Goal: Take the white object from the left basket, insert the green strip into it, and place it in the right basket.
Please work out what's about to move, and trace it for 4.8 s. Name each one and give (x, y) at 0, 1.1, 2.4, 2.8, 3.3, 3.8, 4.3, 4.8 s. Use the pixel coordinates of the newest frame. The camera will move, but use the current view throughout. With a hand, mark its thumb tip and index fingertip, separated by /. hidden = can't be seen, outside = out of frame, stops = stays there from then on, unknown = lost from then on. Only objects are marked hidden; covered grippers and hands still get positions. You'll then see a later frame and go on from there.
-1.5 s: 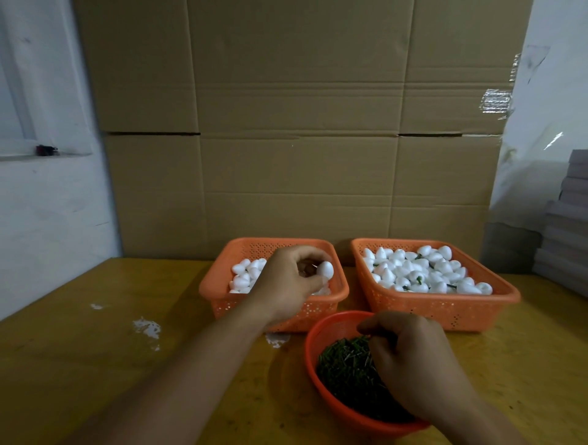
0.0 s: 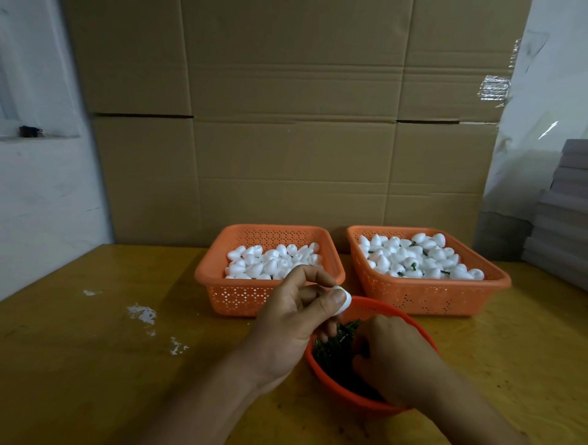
white teardrop-shaped foam bud: (341, 300) (322, 294) (335, 286) (335, 286) (335, 283) (336, 280) (386, 253) (396, 251)
left hand: (347, 297)/(341, 289) (321, 272)/(327, 300) (335, 292)/(346, 290) (339, 289)/(343, 287) (343, 286)/(348, 289) (345, 287)/(346, 280) (352, 318)/(347, 297) (361, 330)/(359, 316)
right hand: (358, 354)/(361, 358) (345, 312)/(345, 310) (340, 310)/(340, 314) (335, 309)/(335, 314) (336, 308)/(332, 314) (339, 302)/(330, 305) (387, 270)/(386, 272) (403, 251)/(414, 264)

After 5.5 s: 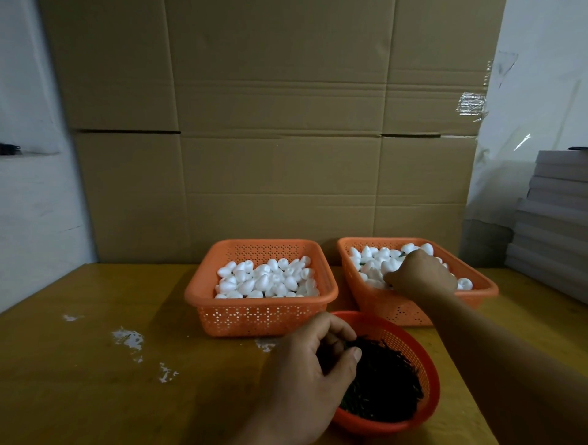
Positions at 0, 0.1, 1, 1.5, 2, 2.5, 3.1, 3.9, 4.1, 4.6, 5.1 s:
white teardrop-shaped foam bud: hidden hidden hidden hidden hidden hidden hidden (315, 268) (323, 282) (342, 342) (347, 334)
left hand: (362, 354)/(360, 343) (363, 357)/(360, 342) (358, 351)/(355, 337) (298, 270)/(278, 293) (283, 280)/(279, 282) (288, 297)/(281, 295) (287, 296)/(274, 293) (320, 272)/(321, 263) (329, 285)/(326, 275) (344, 345)/(358, 310) (344, 340)/(348, 308)
right hand: (394, 260)/(415, 259) (393, 261)/(413, 259) (387, 304)/(371, 298) (372, 328)/(356, 325) (373, 325)/(355, 317) (370, 327)/(353, 323) (368, 330)/(351, 327) (368, 330)/(354, 328) (370, 330)/(354, 328) (357, 370)/(351, 363) (347, 393)/(361, 386)

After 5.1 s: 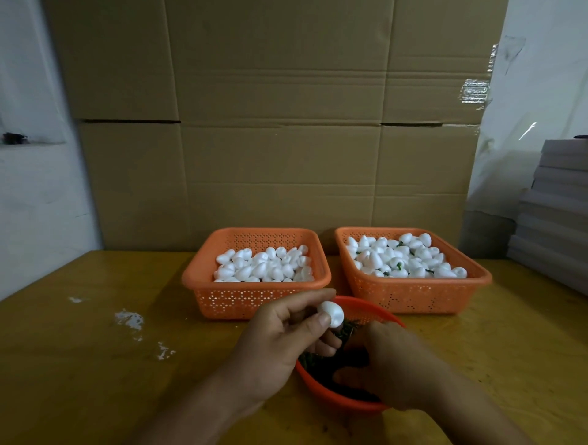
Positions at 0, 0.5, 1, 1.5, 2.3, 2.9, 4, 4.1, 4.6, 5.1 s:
white teardrop-shaped foam bud: (332, 315) (322, 311) (309, 309) (304, 310) (306, 314) (304, 312) (317, 288) (317, 288) (320, 289) (348, 266)
short green stem: hidden hidden hidden (334, 304) (319, 312) (315, 315) hidden hidden hidden hidden
left hand: (328, 320)/(335, 291) (323, 306)/(329, 302) (309, 290)/(319, 316) (303, 284)/(314, 321) (304, 288)/(316, 321) (305, 287)/(314, 316) (324, 295)/(332, 293) (325, 295)/(333, 292) (326, 294)/(339, 295) (338, 319)/(340, 301)
right hand: (333, 372)/(348, 366) (348, 355)/(348, 357) (339, 324)/(355, 332) (347, 312)/(349, 306) (328, 318)/(334, 309) (321, 322)/(314, 316) (321, 318)/(310, 311) (322, 320)/(309, 314) (320, 315)/(310, 315) (351, 291)/(344, 293)

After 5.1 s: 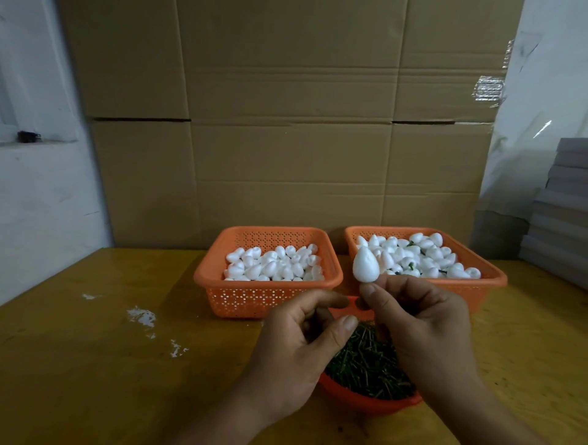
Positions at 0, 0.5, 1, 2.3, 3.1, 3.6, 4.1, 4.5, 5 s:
white teardrop-shaped foam bud: (366, 266) (396, 227) (399, 243) hidden hidden hidden hidden hidden hidden
left hand: (357, 320)/(357, 302) (357, 332)/(358, 335) (359, 342)/(332, 360) (361, 347)/(339, 357) (334, 316)/(330, 310) (297, 258)/(297, 260) (298, 280)/(298, 277) (290, 281)/(291, 264) (291, 282)/(287, 275)
right hand: (369, 291)/(361, 293) (398, 245)/(396, 245) (409, 253)/(411, 263) (420, 247)/(416, 246) (373, 373)/(356, 339) (359, 361)/(346, 336) (361, 357)/(344, 321) (364, 359)/(343, 316) (359, 359)/(344, 320)

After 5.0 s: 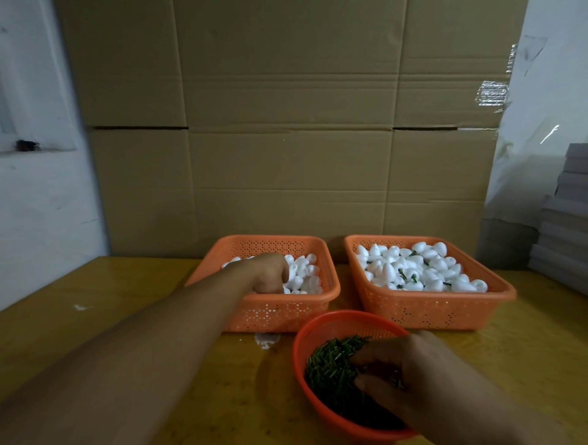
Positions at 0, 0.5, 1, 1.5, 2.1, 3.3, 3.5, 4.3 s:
white teardrop-shaped foam bud: hidden (312, 269) (326, 327) (338, 330) (333, 325) (322, 322) (320, 321) (312, 326)
short green stem: hidden hidden hidden hidden hidden (354, 340) (351, 330) (330, 330)
left hand: (287, 294)/(283, 286) (315, 274)/(318, 264) (331, 315)/(345, 313) (352, 340)/(354, 323) (333, 325)/(346, 305) (320, 306)/(337, 320) (318, 301)/(327, 325) (315, 291)/(318, 341)
right hand: (353, 384)/(338, 339) (350, 381)/(340, 361) (357, 379)/(367, 388) (352, 391)/(380, 397) (350, 369)/(348, 356) (367, 360)/(354, 337) (366, 353)/(354, 332) (345, 344)/(342, 345)

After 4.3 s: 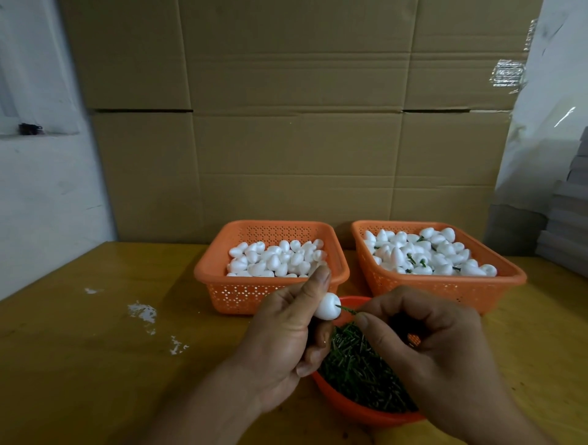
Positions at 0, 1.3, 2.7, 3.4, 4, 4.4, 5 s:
white teardrop-shaped foam bud: (327, 306) (348, 301) (348, 293) (423, 238) hidden hidden hidden
left hand: (330, 272)/(333, 321) (357, 304)/(361, 306) (358, 297)/(362, 306) (355, 316)/(362, 312) (353, 317)/(362, 318) (336, 307)/(357, 311) (293, 243)/(295, 246)
right hand: (363, 323)/(359, 324) (358, 323)/(353, 323) (349, 316)/(348, 329) (424, 241)/(434, 260) (432, 253)/(441, 255) (430, 245)/(414, 244) (386, 329)/(360, 326)

